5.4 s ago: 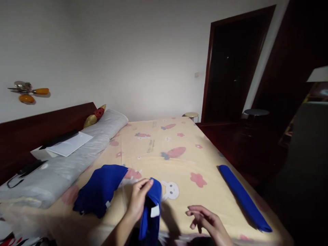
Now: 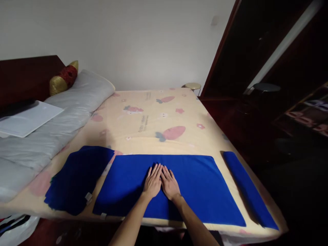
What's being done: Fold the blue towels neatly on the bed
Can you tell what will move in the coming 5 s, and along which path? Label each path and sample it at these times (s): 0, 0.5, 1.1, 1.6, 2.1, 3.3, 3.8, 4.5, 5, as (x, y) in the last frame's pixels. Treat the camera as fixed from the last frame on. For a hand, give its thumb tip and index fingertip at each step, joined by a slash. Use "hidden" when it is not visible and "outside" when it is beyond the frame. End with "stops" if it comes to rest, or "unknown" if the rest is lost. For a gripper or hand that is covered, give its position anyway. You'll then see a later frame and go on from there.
blue towel: (165, 187) (165, 187) (164, 188) (164, 185) (165, 186) (164, 188) (164, 187) (178, 215) outside
left hand: (158, 178)/(163, 166) (126, 162)/(124, 155) (131, 162)/(129, 155) (152, 186)/(154, 174) (116, 193)/(119, 183) (160, 156)/(162, 155) (160, 154)/(161, 154) (122, 164)/(121, 163) (84, 242)/(94, 212)
right hand: (162, 180)/(159, 169) (203, 166)/(205, 156) (198, 165)/(199, 158) (168, 184)/(167, 172) (209, 200)/(207, 185) unknown

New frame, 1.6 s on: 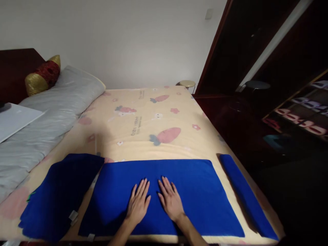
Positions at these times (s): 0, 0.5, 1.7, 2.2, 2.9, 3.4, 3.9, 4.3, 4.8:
blue towel: (159, 195) (160, 197) (160, 197) (159, 196) outside outside outside hidden outside
left hand: (146, 197)/(148, 183) (105, 209)/(110, 196) (155, 162)/(156, 160) (154, 160)/(156, 160) (102, 191)/(104, 186) outside outside unknown
right hand: (163, 194)/(162, 180) (207, 209)/(205, 193) unknown

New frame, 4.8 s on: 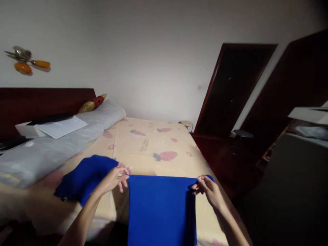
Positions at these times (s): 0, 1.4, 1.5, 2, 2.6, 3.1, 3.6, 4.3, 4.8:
blue towel: (162, 210) (160, 196) (160, 196) (160, 197) (160, 197) (159, 194) stops
left hand: (132, 173)/(129, 175) (134, 214)/(135, 214) (142, 210)/(144, 208) (154, 212)/(158, 199) (154, 215)/(158, 201) (152, 211)/(158, 199) (143, 211)/(147, 200) (154, 202)/(159, 191) (153, 200)/(156, 189)
right hand: (199, 175)/(198, 181) (187, 220)/(189, 229) (184, 213)/(182, 218) (157, 212)/(157, 201) (158, 216)/(158, 203) (158, 212)/(157, 201) (167, 217)/(171, 205) (158, 203)/(158, 193) (160, 202)/(161, 192)

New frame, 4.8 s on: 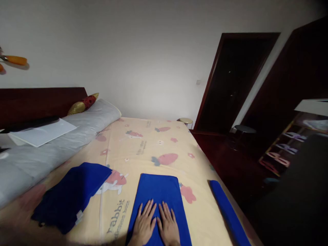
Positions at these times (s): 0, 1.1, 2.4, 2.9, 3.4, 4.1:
right hand: (159, 216)/(160, 204) (167, 183)/(170, 174) outside/(175, 234) unknown

